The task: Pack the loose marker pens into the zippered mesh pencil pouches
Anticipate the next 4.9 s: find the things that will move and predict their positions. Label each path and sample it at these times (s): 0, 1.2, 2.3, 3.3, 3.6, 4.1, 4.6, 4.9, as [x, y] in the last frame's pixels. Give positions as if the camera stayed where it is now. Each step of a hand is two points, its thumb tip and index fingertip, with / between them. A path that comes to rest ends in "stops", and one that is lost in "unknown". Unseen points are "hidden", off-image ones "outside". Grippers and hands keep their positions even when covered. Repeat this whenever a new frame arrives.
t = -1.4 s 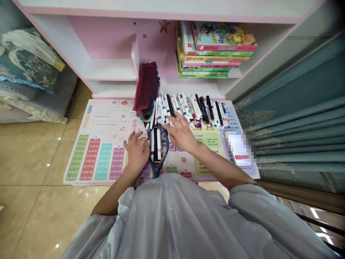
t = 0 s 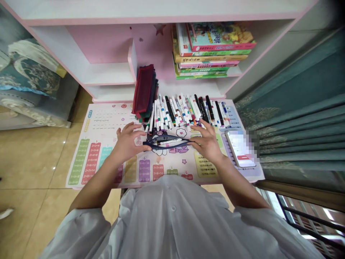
right hand: [188, 141]/[189, 142] [147, 139]/[151, 139] [153, 137]/[154, 141] [157, 137]/[157, 140] [160, 137]/[159, 140] [161, 137]/[162, 140] stops

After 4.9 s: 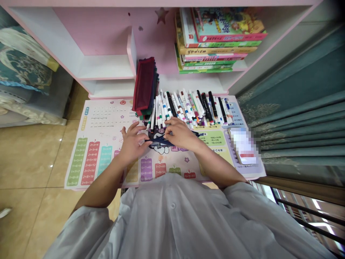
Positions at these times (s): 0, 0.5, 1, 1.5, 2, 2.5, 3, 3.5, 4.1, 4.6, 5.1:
right hand: [165, 135]/[165, 138] [166, 135]/[167, 139] [169, 135]/[169, 139] [171, 134]/[171, 138] [174, 133]/[174, 138] [178, 133]/[178, 136] [179, 132]/[180, 137] [185, 130]/[184, 134] [189, 127]/[189, 131] [194, 127]/[194, 130] [199, 127]/[201, 131]

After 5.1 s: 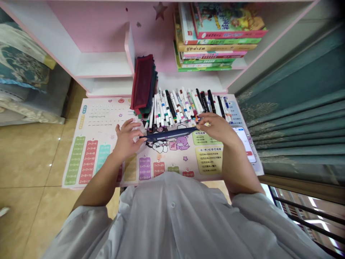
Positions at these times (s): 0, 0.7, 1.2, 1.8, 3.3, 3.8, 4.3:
navy mesh pencil pouch: [170, 133] [168, 138] [159, 134] hidden [122, 91] [124, 99] [124, 99]
red mesh pencil pouch: [142, 82] [142, 82] [142, 82] [142, 82] [142, 82] [144, 83] [154, 77]
left hand: [146, 138]/[142, 140] [148, 143]/[149, 140] [137, 142]/[135, 141] unknown
right hand: [198, 125]/[199, 129] [191, 133]/[190, 132] [183, 122]/[182, 119] [169, 133]/[168, 125] [170, 134]/[169, 131] [171, 133]/[169, 130] [175, 130]/[174, 126]

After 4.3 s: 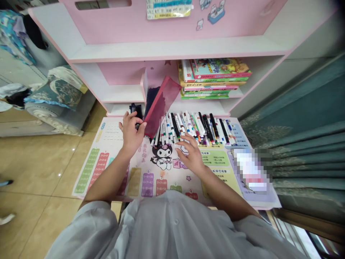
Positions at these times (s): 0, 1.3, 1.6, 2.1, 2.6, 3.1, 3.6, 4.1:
red mesh pencil pouch: [161, 106] [172, 157] [171, 154] [172, 154] [178, 153] stops
left hand: [144, 124]/[142, 125] [162, 157]/[155, 151] [156, 155]/[150, 153] [157, 155]/[154, 155] stops
right hand: [178, 148]/[177, 145] [188, 154]/[189, 155] [187, 152]/[188, 152] [179, 155]/[179, 151] [154, 150]/[158, 154] [154, 154]/[156, 154] [158, 150]/[157, 153] [161, 151]/[161, 154]

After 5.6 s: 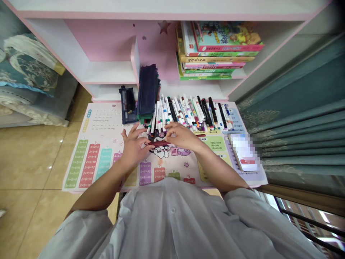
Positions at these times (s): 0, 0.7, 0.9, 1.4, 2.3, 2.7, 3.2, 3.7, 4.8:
right hand: [166, 138]/[166, 142] [170, 137]/[170, 141] [172, 135]/[173, 140] [175, 134]/[176, 139] [182, 133]/[182, 136] [184, 132]/[185, 136] [188, 130]/[189, 134] [190, 130]/[191, 134] [201, 127]/[201, 130]

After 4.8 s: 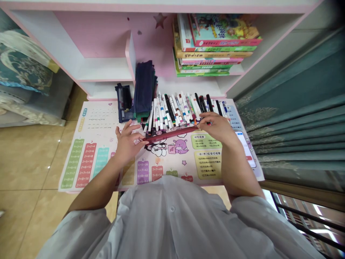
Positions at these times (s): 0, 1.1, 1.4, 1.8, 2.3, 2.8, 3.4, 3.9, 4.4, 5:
red mesh pencil pouch: [171, 134] [173, 135] [177, 133] [182, 136] [157, 156] [159, 154] [158, 154] stops
white marker pen with dark band: hidden hidden hidden hidden hidden hidden hidden hidden [157, 131] [157, 148]
left hand: [148, 139]/[143, 142] [149, 141]/[144, 143] [153, 145]/[147, 146] [161, 156]/[153, 154] [161, 157]/[154, 153] [151, 148]/[148, 155] [152, 147]/[149, 155] [151, 146]/[149, 153] stops
right hand: [198, 125]/[198, 128] [202, 125]/[204, 128] [194, 137]/[193, 141] [187, 135]/[191, 144] [158, 150]/[160, 155] [165, 146]/[171, 150] [166, 114]/[171, 115] [166, 116]/[168, 117] [164, 143]/[167, 149] [161, 162]/[160, 159]

